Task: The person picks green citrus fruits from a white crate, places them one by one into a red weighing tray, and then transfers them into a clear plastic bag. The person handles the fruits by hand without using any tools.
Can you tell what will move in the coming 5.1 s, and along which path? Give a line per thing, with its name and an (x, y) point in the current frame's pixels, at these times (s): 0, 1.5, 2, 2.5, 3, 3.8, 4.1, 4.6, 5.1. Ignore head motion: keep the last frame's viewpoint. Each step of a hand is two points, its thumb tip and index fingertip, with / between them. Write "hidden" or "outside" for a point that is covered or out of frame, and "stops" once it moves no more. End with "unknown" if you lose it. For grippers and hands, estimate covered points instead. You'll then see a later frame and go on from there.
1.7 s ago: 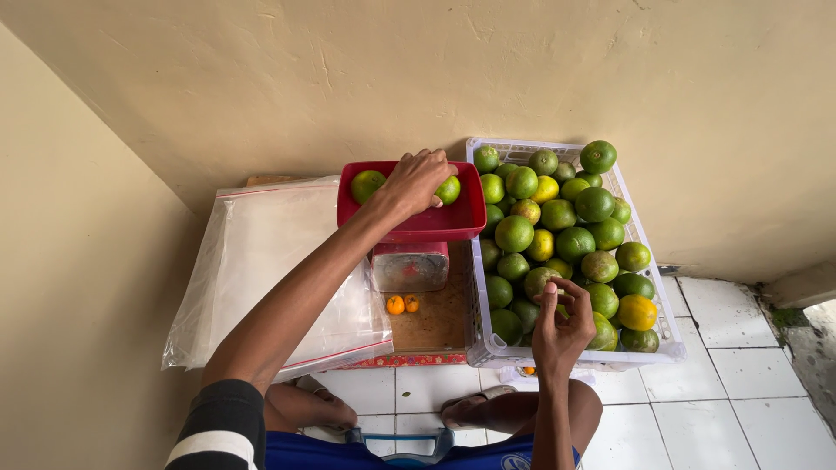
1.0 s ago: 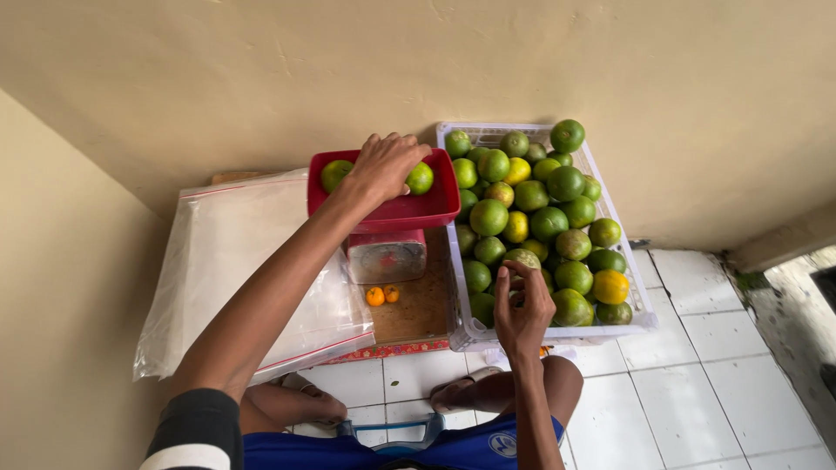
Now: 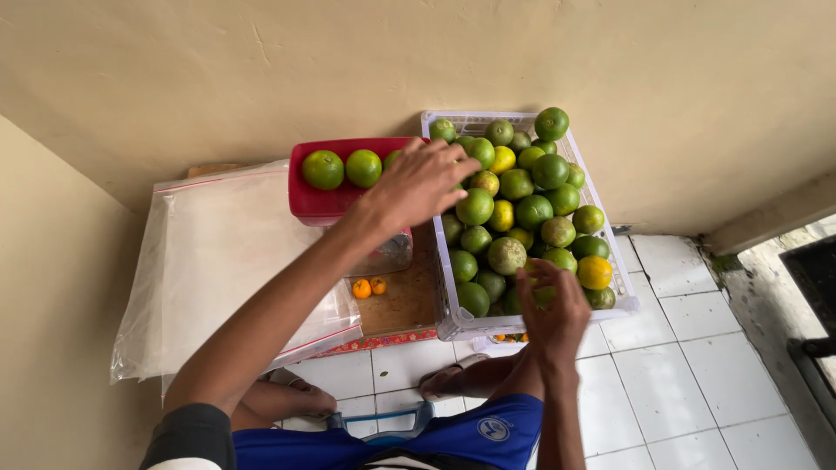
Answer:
pale mottled citrus fruit: (507, 255) (483, 229) (486, 221) (492, 225) (492, 222) (489, 219) (483, 218) (495, 221) (498, 225)
dark green citrus fruit: (559, 262) (568, 252) (558, 249) (576, 243) (547, 248) (550, 249) (558, 260) (556, 252) (564, 256)
left hand: (460, 195)/(471, 171) (463, 198)/(505, 234) (503, 229)/(495, 211) (474, 201)/(498, 201) (476, 205)/(495, 206) (480, 212)/(489, 205) (458, 201)/(505, 220) (470, 201)/(511, 218) (514, 230)/(509, 207)
right hand: (522, 270)/(534, 261) (584, 260)/(577, 223) (589, 238)/(567, 223) (606, 230)/(584, 218) (543, 238)/(567, 229) (569, 261)/(572, 230) (600, 265)/(569, 237) (587, 260)/(563, 230) (561, 245)/(575, 240)

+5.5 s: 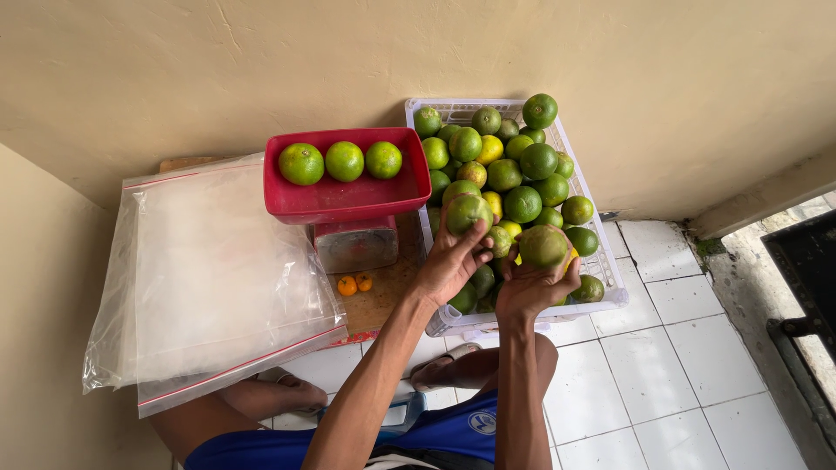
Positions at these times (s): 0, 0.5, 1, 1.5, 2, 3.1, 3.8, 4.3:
pale mottled citrus fruit: (468, 217) (483, 213) (484, 216) (488, 217) (468, 219) (500, 226) (486, 231) (280, 162)
left hand: (484, 220)/(469, 199) (478, 208)/(484, 193) (502, 227)/(479, 190) (512, 235)/(485, 190) (465, 215)/(479, 204) (525, 249)/(493, 199) (491, 265)/(483, 199) (297, 189)/(280, 138)
right hand: (579, 263)/(554, 233) (531, 235)/(562, 234) (526, 235)/(561, 227) (557, 244)/(566, 218) (554, 243)/(542, 215) (519, 254)/(541, 231) (536, 231)/(541, 229) (523, 230)/(542, 228)

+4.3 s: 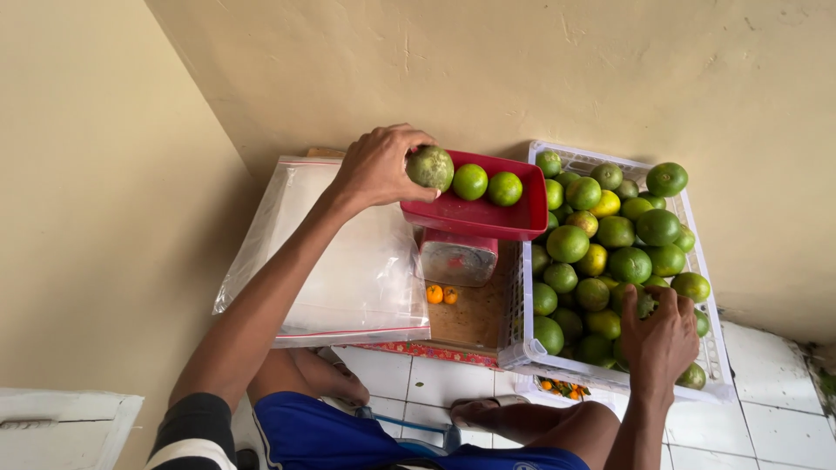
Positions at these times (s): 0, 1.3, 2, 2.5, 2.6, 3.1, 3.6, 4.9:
pale mottled citrus fruit: (428, 170) (431, 204) (423, 204) (430, 208) stops
left hand: (436, 195)/(434, 150) (438, 223)/(431, 187) (440, 222)/(431, 179) (455, 216)/(440, 174) (448, 223)/(448, 178) (436, 213)/(450, 173) (435, 217)/(448, 179) (625, 367)/(625, 324)
right hand: (630, 289)/(650, 293) (629, 292)/(647, 293) (628, 293)/(647, 293) (629, 292)/(647, 293) (630, 292)/(648, 293) (630, 292)/(648, 293) (631, 292)/(649, 292) (672, 328)/(690, 330)

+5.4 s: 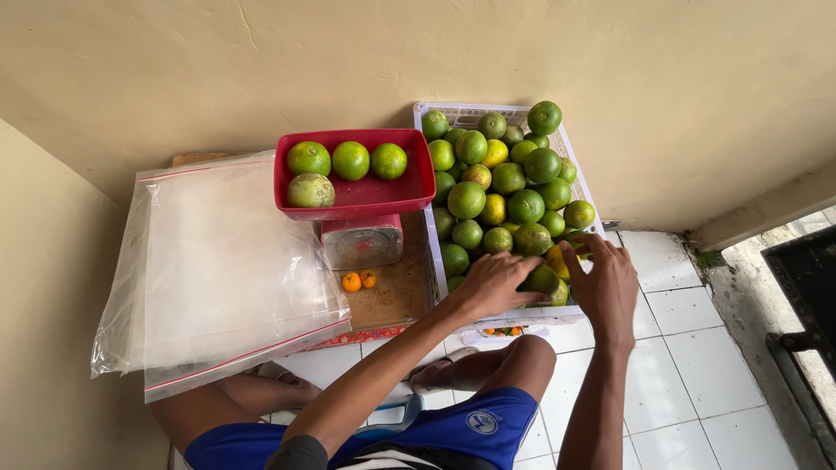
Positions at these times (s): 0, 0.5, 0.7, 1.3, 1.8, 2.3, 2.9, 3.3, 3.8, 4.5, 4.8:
dark green citrus fruit: (532, 239) (533, 238) (543, 246) (542, 257) (550, 266) (548, 257) (543, 261) (537, 251) (551, 257) stops
yellow-green citrus fruit: (541, 281) (475, 226) (479, 227) (492, 235) (485, 243) (490, 239) (492, 244) (497, 241) (489, 241) (486, 236) (482, 238)
left hand: (554, 297)/(538, 266) (463, 203)/(490, 237) (458, 195)/(494, 252) (516, 251)/(499, 214) (511, 251)/(499, 226) (492, 229)/(502, 213) (497, 234)/(502, 224) (506, 253)/(503, 219) (490, 225)/(500, 226) (503, 240)/(500, 221) (501, 243)/(495, 223)
right hand: (559, 243)/(571, 241) (517, 249)/(542, 223) (563, 245)/(560, 217) (557, 245)/(545, 232) (580, 257)/(553, 243) (527, 243)/(568, 245) (570, 244)/(546, 240) (526, 236)/(551, 234) (585, 250)/(564, 235) (539, 235)/(550, 237) (549, 237)/(545, 241)

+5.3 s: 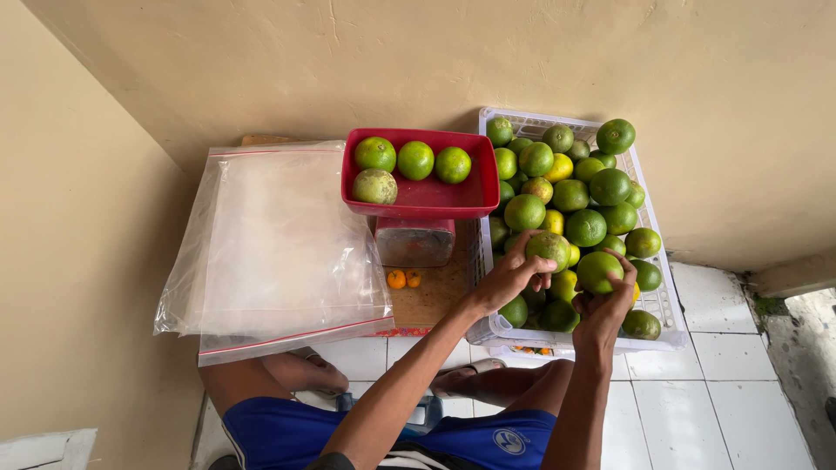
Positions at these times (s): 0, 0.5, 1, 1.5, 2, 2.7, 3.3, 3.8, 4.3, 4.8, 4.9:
dark green citrus fruit: (598, 273) (598, 278) (598, 279) (591, 286) (588, 287) (587, 287) (590, 285) (604, 282) (606, 289) (604, 260) (603, 261)
yellow-green citrus fruit: (547, 252) (562, 258) (564, 256) (456, 168) (427, 177) (418, 191) stops
left hand: (554, 261)/(557, 244) (574, 282)/(564, 232) (575, 284)/(565, 230) (464, 197)/(459, 145) (431, 197)/(427, 163) (424, 205)/(419, 181) (427, 205)/(417, 175) (430, 166)/(432, 132) (544, 283)/(549, 277) (534, 261)/(551, 256) (525, 259)/(544, 256)
right hand: (614, 276)/(612, 254) (573, 268)/(620, 262) (611, 258)/(598, 257) (591, 262)/(593, 262) (583, 262)/(588, 264) (580, 262)/(586, 264) (582, 261)/(588, 265) (592, 261)/(613, 261) (641, 282)/(598, 280) (606, 254)/(625, 242) (585, 258)/(620, 237)

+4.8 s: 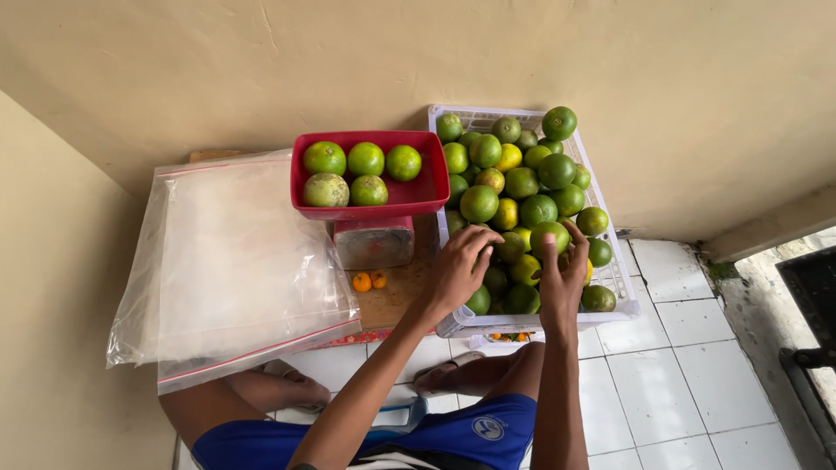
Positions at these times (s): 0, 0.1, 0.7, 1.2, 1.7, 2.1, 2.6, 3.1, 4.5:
olive green citrus fruit: (509, 247) (509, 247) (512, 245) (566, 250) (585, 249) (577, 267) (567, 277) (569, 268) (573, 260)
large green citrus fruit: (479, 204) (479, 204) (479, 204) (479, 204) (515, 228) (498, 217) (500, 236) (502, 238) (510, 237)
left hand: (488, 247)/(503, 241) (480, 247)/(497, 242) (473, 245)/(486, 232) (491, 256)/(483, 227) (528, 231)/(513, 212) (505, 219)/(503, 203) (520, 248)/(511, 223) (514, 242)/(505, 215) (524, 251)/(512, 218)
right hand: (551, 233)/(569, 221) (533, 240)/(564, 216) (510, 263)/(515, 234) (550, 239)/(567, 239) (580, 237)/(597, 228) (553, 247)/(579, 246) (573, 252)/(557, 258) (587, 264)/(574, 250) (559, 242)/(583, 243)

